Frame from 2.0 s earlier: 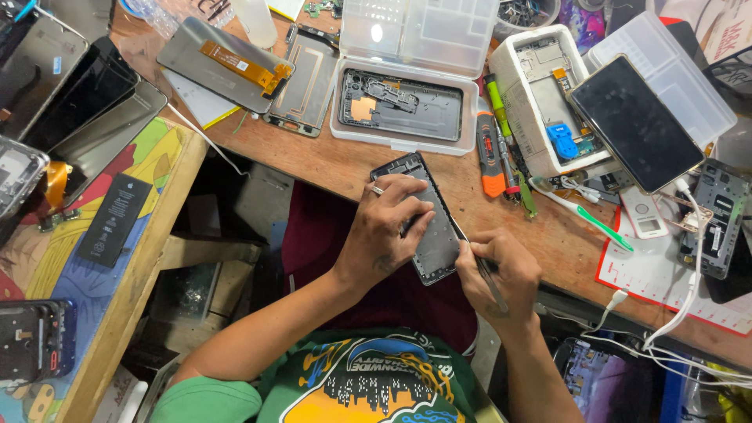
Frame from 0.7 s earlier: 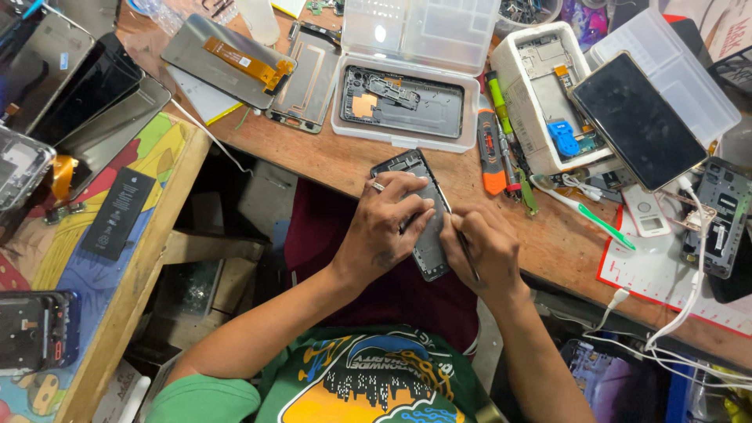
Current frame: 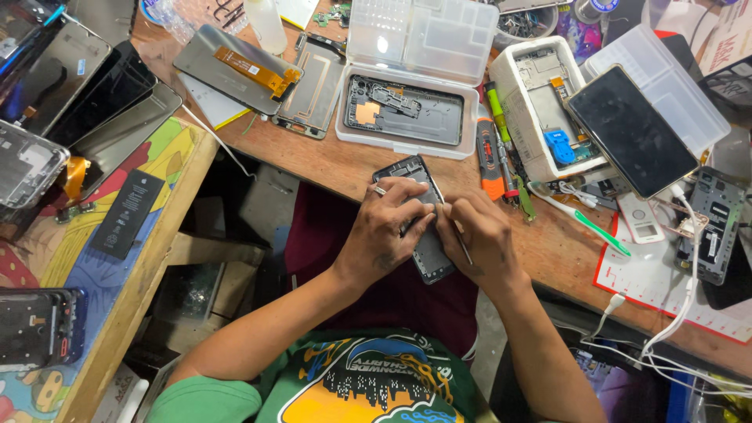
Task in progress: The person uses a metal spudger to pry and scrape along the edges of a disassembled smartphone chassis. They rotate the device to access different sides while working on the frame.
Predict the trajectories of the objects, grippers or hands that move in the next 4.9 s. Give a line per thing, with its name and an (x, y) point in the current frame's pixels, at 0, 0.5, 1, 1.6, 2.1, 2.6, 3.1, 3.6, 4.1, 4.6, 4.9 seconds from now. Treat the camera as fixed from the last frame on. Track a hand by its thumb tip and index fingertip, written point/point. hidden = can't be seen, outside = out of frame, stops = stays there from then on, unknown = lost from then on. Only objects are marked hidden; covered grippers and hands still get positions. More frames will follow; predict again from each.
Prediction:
thin metal spudger: (454, 228) (457, 221) (455, 229) (454, 220) (458, 227) (460, 225) (455, 203) (460, 236) (476, 230) (478, 240) (481, 239)
left hand: (429, 219)/(427, 213) (429, 221)/(427, 212) (427, 222)/(425, 213) (428, 221)/(424, 214) (428, 222)/(425, 213) (427, 222)/(425, 213) (427, 224)/(426, 213) (427, 223)/(426, 214) (427, 224)/(427, 214) (440, 210)/(420, 156) (440, 209)/(416, 158)
right hand: (440, 212)/(448, 212) (441, 203)/(450, 196) (441, 215)/(451, 217) (438, 203)/(449, 200) (444, 209)/(458, 216) (443, 205)/(451, 206) (440, 186)/(450, 191) (446, 219)/(453, 216) (456, 219)/(469, 207) (454, 234)/(463, 218) (463, 226)/(467, 218)

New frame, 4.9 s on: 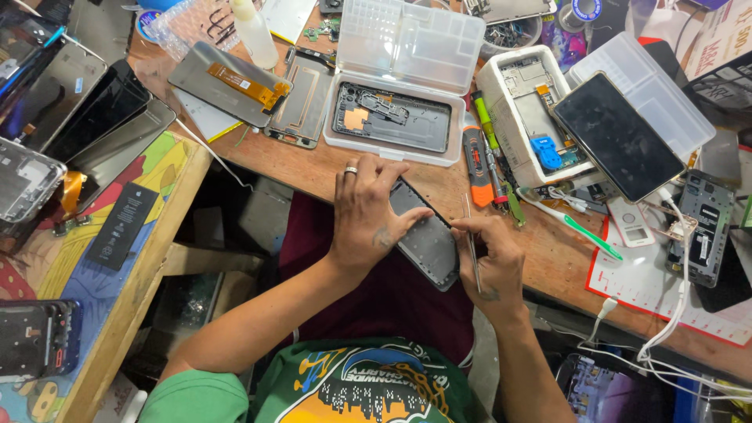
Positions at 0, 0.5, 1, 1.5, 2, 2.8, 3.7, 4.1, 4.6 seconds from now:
left hand: (430, 215)/(405, 165) (425, 199)/(392, 184) (402, 178)/(391, 179) (414, 191)/(397, 183) (407, 186)/(393, 182) (403, 179)/(392, 177) (399, 174)/(387, 177) (380, 161)/(367, 169) (349, 190)/(320, 197)

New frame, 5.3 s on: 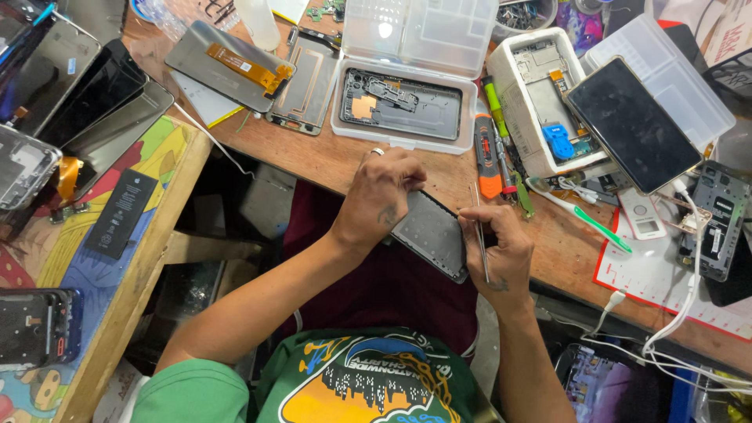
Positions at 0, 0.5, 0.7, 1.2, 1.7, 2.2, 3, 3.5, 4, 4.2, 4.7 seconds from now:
thin metal spudger: (481, 233) (493, 244) (495, 249) (510, 277) (508, 261) (506, 259) (491, 245) (495, 238) (487, 233) (459, 215) (475, 242)
left hand: (416, 179)/(423, 179) (428, 222)/(417, 179) (427, 221)/(415, 178) (452, 260)/(436, 258) (401, 265)/(394, 247) (445, 263)/(445, 242) stops
right hand: (461, 218)/(466, 212) (475, 231)/(479, 215) (478, 239)/(480, 230) (510, 278)/(497, 274) (487, 254)/(492, 242) (486, 249)/(490, 240) (470, 235)/(472, 226) (470, 227)/(471, 220) (463, 221)/(464, 215) (437, 204)/(440, 196) (456, 231)/(458, 223)

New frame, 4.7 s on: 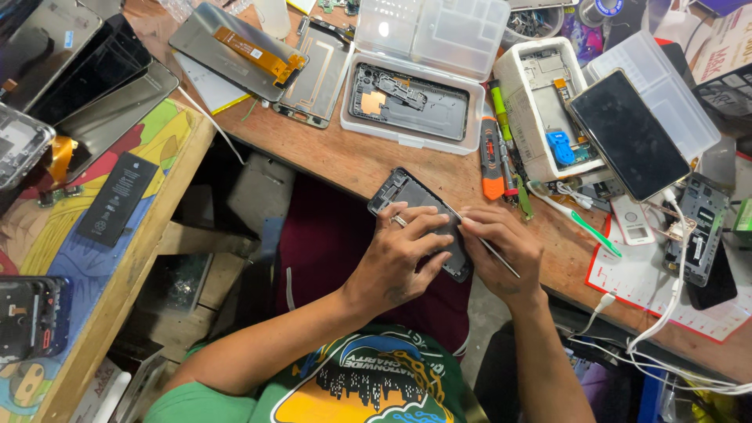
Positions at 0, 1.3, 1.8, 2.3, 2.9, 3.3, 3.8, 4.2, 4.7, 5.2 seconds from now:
thin metal spudger: (482, 240) (456, 214) (454, 209) (461, 206) (457, 192) (473, 206) (479, 226) (470, 232) (481, 231) (480, 229)
left hand: (446, 260)/(449, 244) (445, 258)/(447, 245) (442, 256)/(443, 246) (443, 256)/(445, 244) (420, 262)/(406, 259) (416, 241)/(418, 240) (421, 240)/(386, 211) (435, 272)/(385, 178) (423, 263)/(382, 176) (424, 261)/(382, 175)
right hand: (462, 228)/(466, 220) (434, 204)/(438, 194) (434, 202)/(437, 192) (440, 200)/(444, 190) (431, 186)/(431, 177) (450, 197)/(452, 190) (462, 211)/(466, 203) (454, 215)/(462, 212) (466, 210)/(472, 211) (466, 205)/(473, 207)

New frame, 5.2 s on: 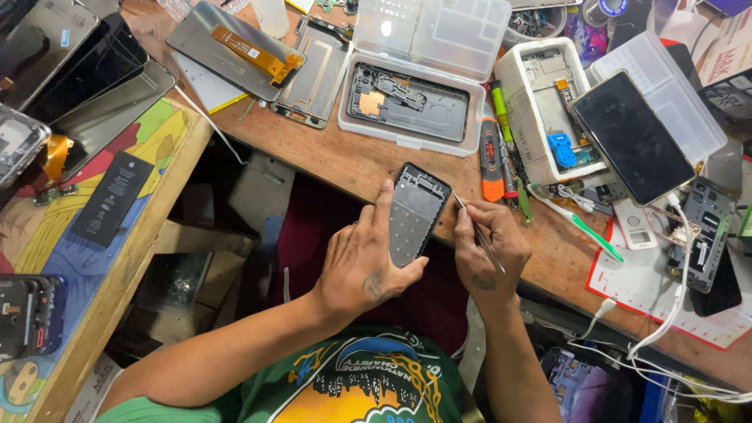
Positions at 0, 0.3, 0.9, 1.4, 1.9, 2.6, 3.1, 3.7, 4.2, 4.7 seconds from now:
dark gray smartphone chassis: (407, 224) (405, 222) (403, 221) (401, 220) (403, 234) (405, 245) (401, 225) (405, 217) (407, 218) (418, 219)
thin metal spudger: (478, 231) (482, 227) (485, 235) (476, 226) (491, 222) (478, 222) (527, 235) (490, 238) (479, 240) (472, 244)
left hand: (420, 263)/(379, 176) (419, 263)/(382, 174) (411, 260)/(386, 169) (413, 260)/(382, 170) (402, 285)/(387, 187) (403, 299)/(396, 194) (397, 273)/(388, 175) (404, 261)/(390, 172) (405, 265)/(391, 177) (408, 270)/(405, 177)
right hand: (464, 208)/(471, 210) (465, 204)/(469, 206) (467, 215)/(473, 215) (461, 206)/(468, 208) (453, 210)/(460, 202) (445, 206)/(454, 207) (509, 212)/(504, 192) (468, 222)/(479, 222) (461, 220)/(473, 222) (457, 226)/(465, 224)

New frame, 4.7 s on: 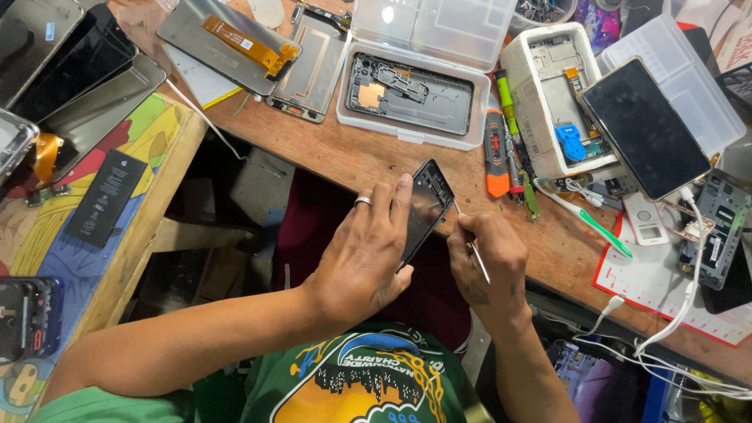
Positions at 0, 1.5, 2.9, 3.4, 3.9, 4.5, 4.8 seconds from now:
dark gray smartphone chassis: (416, 219) (395, 199) (392, 204) (393, 199) (397, 193) stops
thin metal spudger: (472, 243) (495, 227) (488, 236) (504, 218) (499, 214) (515, 225) (513, 227)
left hand: (406, 271)/(402, 176) (391, 243)/(396, 157) (408, 241)/(424, 175) (397, 238)/(437, 179) (393, 228)/(434, 176) (389, 224)/(436, 160) (384, 223)/(428, 185)
right hand: (457, 224)/(464, 223) (471, 209)/(475, 209) (470, 214)/(476, 216) (479, 207)/(485, 202) (477, 209)/(481, 201) (488, 212)/(496, 208) (486, 213)/(494, 210)

